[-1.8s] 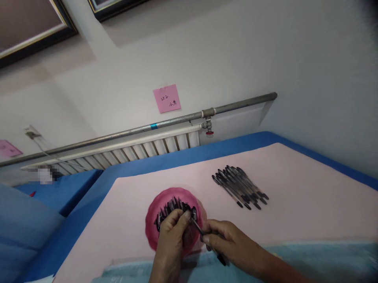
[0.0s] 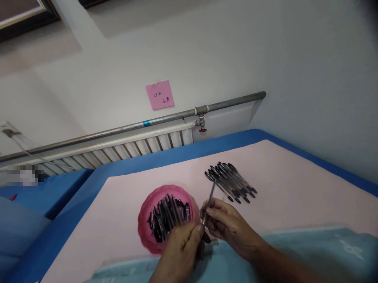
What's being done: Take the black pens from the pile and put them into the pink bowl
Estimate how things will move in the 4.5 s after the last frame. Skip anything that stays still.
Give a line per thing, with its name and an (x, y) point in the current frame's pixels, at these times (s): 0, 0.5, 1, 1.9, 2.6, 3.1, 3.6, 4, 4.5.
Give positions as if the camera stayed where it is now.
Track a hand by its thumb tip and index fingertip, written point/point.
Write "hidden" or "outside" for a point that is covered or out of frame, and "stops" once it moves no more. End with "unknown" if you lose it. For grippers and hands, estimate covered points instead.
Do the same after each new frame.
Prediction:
black capped pen with clear barrel: (208, 208) (208, 205) (181, 206) (180, 210) (181, 204) (192, 218) (177, 205) hidden hidden
thin black ink refill: hidden hidden hidden hidden hidden (199, 209) (215, 188) (201, 213) hidden
left hand: (202, 223)/(203, 244) (197, 223)/(197, 244) (164, 215)/(163, 221) (162, 213)/(163, 217) (180, 210)/(179, 213) (191, 217)/(194, 220) (175, 210)/(177, 213) (199, 227)/(199, 229) (177, 212)/(178, 216)
right hand: (205, 207)/(204, 209) (206, 204)/(205, 205) (188, 211)/(186, 211) (223, 194)/(220, 196) (217, 199)/(215, 204) (205, 199)/(202, 198) (226, 180)/(229, 182) (203, 198)/(206, 204) (227, 192)/(222, 192)

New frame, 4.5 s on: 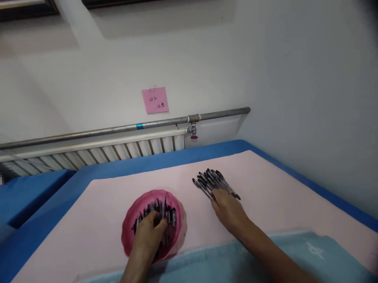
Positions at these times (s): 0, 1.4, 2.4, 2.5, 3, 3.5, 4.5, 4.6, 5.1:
black capped pen with clear barrel: (207, 193) (192, 241) (186, 248) (187, 247) (187, 244) (186, 249) (194, 229) (192, 235) (192, 235)
left hand: (164, 218)/(165, 222) (155, 204)/(150, 216) (168, 212)/(165, 217) (167, 212)/(165, 216) (166, 212)/(164, 217) (165, 213)/(164, 218) (148, 204)/(143, 216) (157, 206)/(153, 216) (152, 209)/(149, 219)
right hand: (214, 198)/(209, 198) (190, 242)/(191, 246) (186, 241)/(189, 254) (186, 242)/(189, 253) (185, 243)/(185, 250) (185, 244)/(185, 249) (193, 232)/(194, 230) (191, 237)/(192, 231) (191, 240)/(192, 232)

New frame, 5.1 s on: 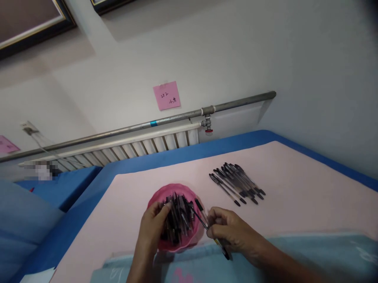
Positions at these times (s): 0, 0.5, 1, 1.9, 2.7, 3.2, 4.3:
black capped pen with clear barrel: (212, 229) (206, 230) (208, 229) (209, 232) (209, 220) (212, 206) (220, 200)
left hand: (171, 202)/(169, 211) (194, 210)/(188, 223) (183, 205)/(183, 207) (169, 206)/(167, 217) (191, 212)/(191, 222) (207, 229)/(208, 239) (199, 218)/(195, 230)
right hand: (211, 233)/(212, 225) (206, 233)/(208, 226) (205, 225)/(206, 231) (206, 228)/(208, 229) (207, 217)/(209, 219) (208, 210)/(213, 213) (219, 201)/(219, 200)

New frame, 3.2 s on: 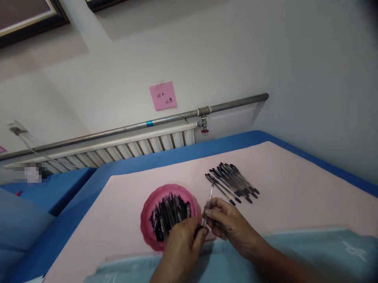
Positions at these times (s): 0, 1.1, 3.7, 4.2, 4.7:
black capped pen with clear barrel: (208, 206) (216, 200) hidden hidden hidden
black capped pen with clear barrel: (220, 189) (220, 189) (220, 189) (218, 188) (206, 199)
left hand: (203, 228)/(204, 239) (195, 218)/(191, 230) (176, 204)/(175, 197) (177, 207)/(175, 200) (189, 188)/(192, 194)
right hand: (204, 210)/(209, 212) (215, 201)/(214, 199) unknown

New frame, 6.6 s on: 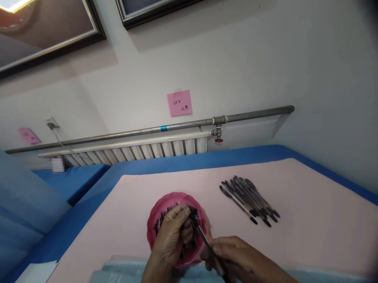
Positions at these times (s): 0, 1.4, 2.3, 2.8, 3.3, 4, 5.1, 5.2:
black capped pen with clear barrel: (210, 248) (217, 235) (208, 246) (207, 221) (211, 224) (212, 226) (207, 249) (211, 244)
left hand: (191, 207)/(186, 216) (158, 196)/(155, 210) (185, 203)/(179, 216) (179, 213)/(173, 224) (192, 237)/(188, 240) (196, 237)/(191, 243) (177, 202)/(173, 216) (177, 204)/(172, 219)
right hand: (211, 247)/(210, 264) (226, 247)/(228, 246) (209, 256)/(211, 248) (205, 226)/(208, 226) (210, 227)/(213, 228) (211, 229)/(214, 230) (210, 255)/(210, 252) (211, 249)/(211, 247)

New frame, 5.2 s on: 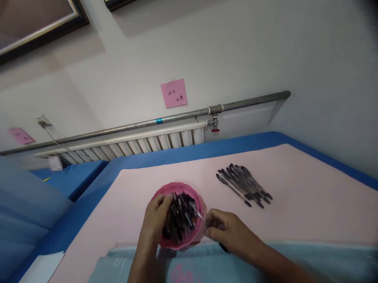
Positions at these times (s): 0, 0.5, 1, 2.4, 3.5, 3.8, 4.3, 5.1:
black capped pen with clear barrel: (208, 227) (216, 206) (218, 203) (194, 202) hidden hidden hidden hidden
black capped pen with clear barrel: (233, 190) (233, 190) (233, 190) (233, 190) (234, 190) (216, 202) (215, 240) (218, 239)
pink scalloped bowl: (176, 216) (176, 216) (176, 216) (176, 216) (194, 218) stops
left hand: (175, 193)/(171, 207) (193, 206)/(189, 216) (215, 220)/(212, 235) (181, 201)/(180, 213) (174, 199)/(173, 197) (186, 196)/(189, 199) (188, 195)/(182, 205) (195, 202)/(192, 207)
right hand: (208, 231)/(208, 229) (213, 206)/(217, 208) (213, 204)/(217, 206) (197, 211)/(195, 206) (239, 195)/(232, 193) (223, 206)/(214, 200) (218, 245)/(215, 240) (216, 234)/(217, 236)

